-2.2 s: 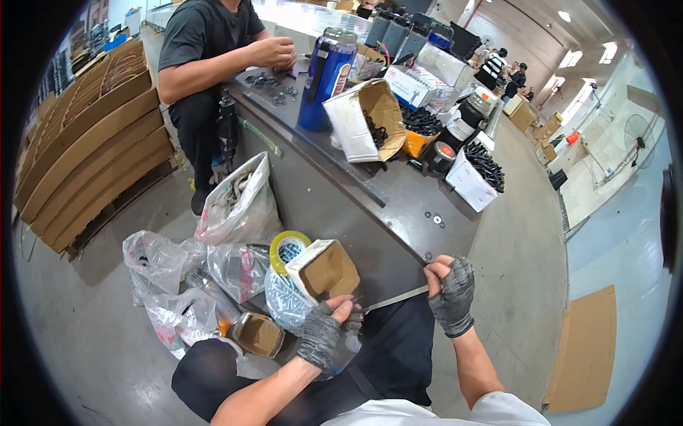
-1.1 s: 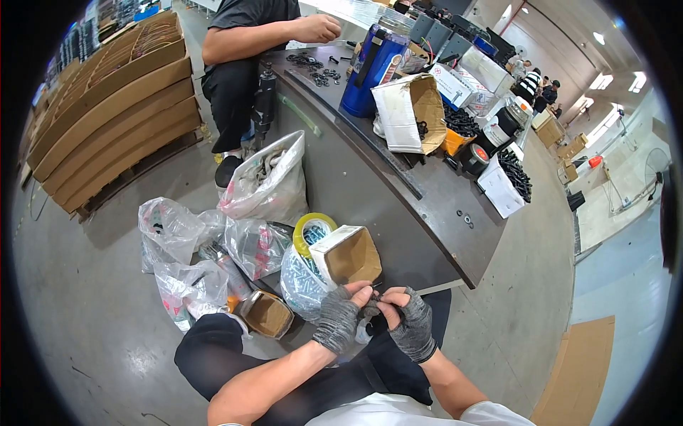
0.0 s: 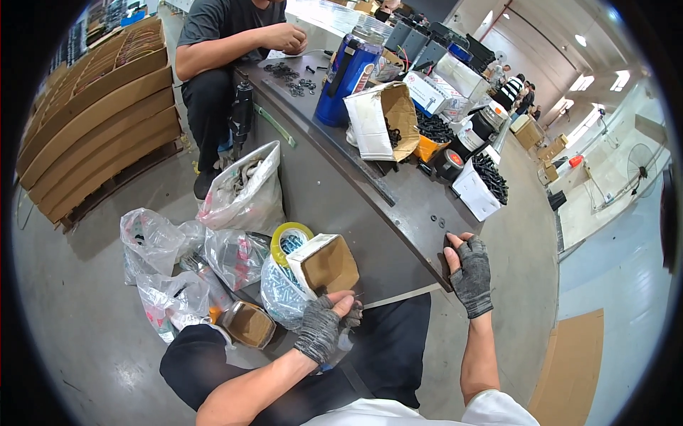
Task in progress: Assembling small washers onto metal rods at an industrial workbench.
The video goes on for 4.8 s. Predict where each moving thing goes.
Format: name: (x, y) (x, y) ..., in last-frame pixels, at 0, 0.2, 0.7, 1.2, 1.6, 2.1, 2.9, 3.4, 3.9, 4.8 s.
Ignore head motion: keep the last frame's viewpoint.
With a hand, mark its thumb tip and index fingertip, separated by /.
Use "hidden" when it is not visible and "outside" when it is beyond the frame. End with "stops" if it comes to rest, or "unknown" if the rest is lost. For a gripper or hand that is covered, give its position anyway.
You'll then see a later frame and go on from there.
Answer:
first bunch of black bolts: (356, 306) (358, 307) (367, 302) (361, 302) (361, 303) (360, 308) (351, 305) (332, 286) stops
left hand: (350, 300)/(353, 296) (350, 300)/(353, 296) (356, 303)/(362, 299) (353, 301)/(359, 298) (353, 303)/(357, 298) (355, 307)/(353, 296) (350, 324)/(346, 315) (323, 309)/(323, 311) (323, 309)/(324, 309) (326, 306)/(331, 309)
right hand: (450, 253)/(454, 238) (440, 281)/(448, 268) (379, 299)/(383, 295) (370, 303)/(372, 298) (367, 311)/(369, 293) (370, 308)/(369, 300) (362, 310)/(361, 302) (341, 302)/(330, 284) (340, 304)/(330, 281) (336, 282)/(334, 276)

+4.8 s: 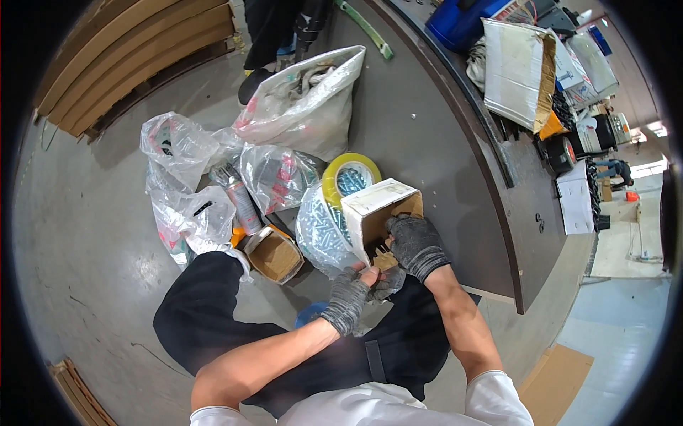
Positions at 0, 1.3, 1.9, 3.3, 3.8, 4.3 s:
second bunch of black bolts: hidden (526, 145) (511, 141) (432, 296) stops
small flat washer: (541, 225) (541, 225) (541, 225) (541, 225) (543, 230) (515, 288)
left hand: (372, 267)/(376, 269) (387, 292)/(389, 292) (393, 297)/(393, 296) (420, 301)/(421, 285) (424, 302)/(424, 288) (426, 299)/(425, 285)
right hand: (391, 239)/(390, 231) (525, 160)/(530, 143) (507, 141)/(515, 140) (486, 304)/(490, 287) (529, 259)/(537, 230) (509, 295)/(519, 293)

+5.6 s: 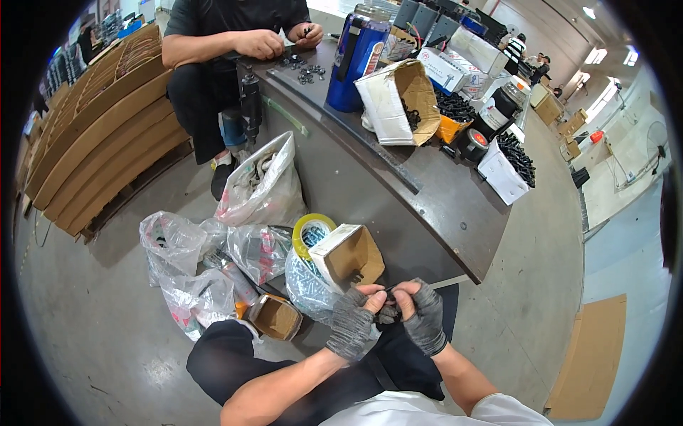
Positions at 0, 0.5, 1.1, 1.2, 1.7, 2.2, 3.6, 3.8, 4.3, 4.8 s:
first handful of dark washers: hidden hidden hidden hidden hidden (451, 160) (443, 190) stops
right hand: (395, 293)/(396, 291) (445, 167)/(444, 154) (389, 133)/(378, 111) (383, 132)/(371, 109) (394, 109)/(394, 100) (449, 170)/(443, 162) (457, 244)/(453, 226) (445, 255)/(452, 234) (446, 262)/(448, 249) (458, 265)/(458, 258)

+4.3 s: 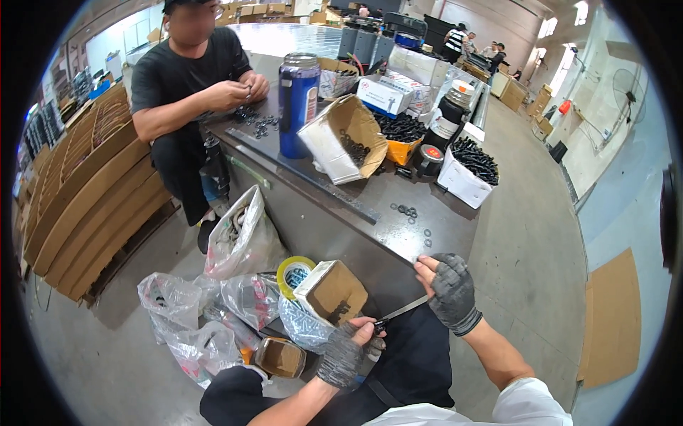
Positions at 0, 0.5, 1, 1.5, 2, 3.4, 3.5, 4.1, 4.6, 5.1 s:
second bunch of black bolts: (379, 326) (380, 325) (382, 327) (383, 329) (384, 326) (380, 323) (378, 324) (383, 335) (367, 315) (352, 300)
left hand: (369, 325)/(374, 321) (368, 323)/(375, 318) (372, 325)/(378, 320) (373, 327)/(378, 322) (372, 325)/(379, 320) (371, 325)/(377, 321) (371, 324)/(376, 321) (375, 334)/(382, 331) (360, 334)/(365, 331) (343, 323)/(332, 323)
right hand: (422, 278)/(420, 266) (435, 278)/(432, 272) (441, 279)/(443, 272) (440, 282)/(443, 274) (425, 303)/(425, 295) (389, 317)/(385, 312) (386, 320)/(383, 313) (391, 335)/(385, 325) (374, 317)/(368, 310) (358, 301)/(353, 298)

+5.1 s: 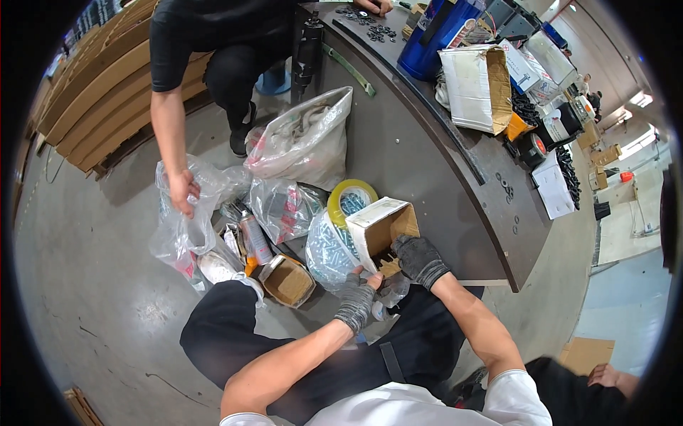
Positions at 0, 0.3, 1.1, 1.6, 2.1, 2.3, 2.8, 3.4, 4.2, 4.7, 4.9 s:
second bunch of black bolts: (395, 250) (401, 248) (382, 255) (398, 250) (398, 250) (398, 250) (398, 250) (398, 250) hidden hidden hidden
third bunch of black bolts: (512, 150) (512, 150) (512, 150) (512, 150) (487, 136) (487, 151) (486, 146) (493, 138) (427, 262) stops
single black bolt: hidden hidden hidden hidden hidden hidden (496, 159) (509, 167) stops
left hand: (381, 272)/(364, 266) (378, 272)/(363, 265) (357, 267)/(351, 262) (362, 271)/(351, 261) (338, 263)/(318, 244) (336, 258)/(318, 237) (345, 263)/(334, 241) (405, 267)/(403, 243) (420, 268)/(419, 260) stops
right hand: (401, 254)/(396, 248) (413, 257)/(404, 246) (381, 266)/(383, 250) (487, 252)/(485, 236) (486, 142)/(489, 137) (491, 159)/(490, 150) (493, 165)/(486, 151) (498, 152)/(496, 140) (498, 136)/(496, 120) (447, 104)/(444, 86) (453, 93)/(447, 86)

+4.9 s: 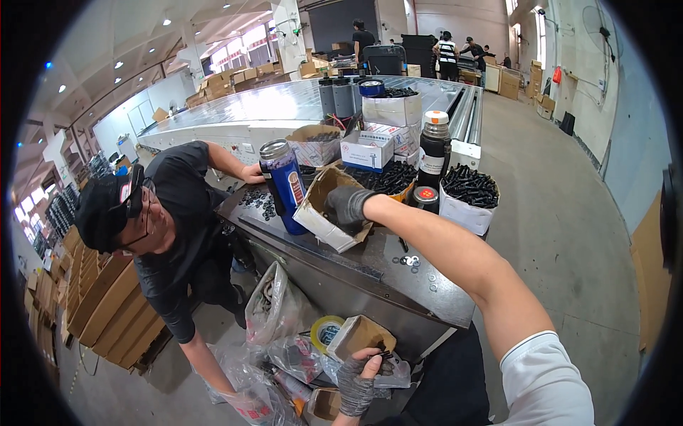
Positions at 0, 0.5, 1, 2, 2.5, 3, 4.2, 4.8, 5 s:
third bunch of black bolts: (384, 353) (389, 355) (394, 357) (392, 356) (391, 354) (399, 354) (388, 348) hidden hidden
second handful of dark washers: hidden (354, 202) (421, 252) (423, 267) stops
right hand: (336, 219)/(332, 214) (360, 207)/(352, 202) (427, 255)/(419, 252) (433, 262)/(430, 253) (424, 330)/(424, 327) (404, 351)/(401, 352) (399, 356)/(392, 350) (406, 358)/(398, 352) (413, 357)/(404, 350)

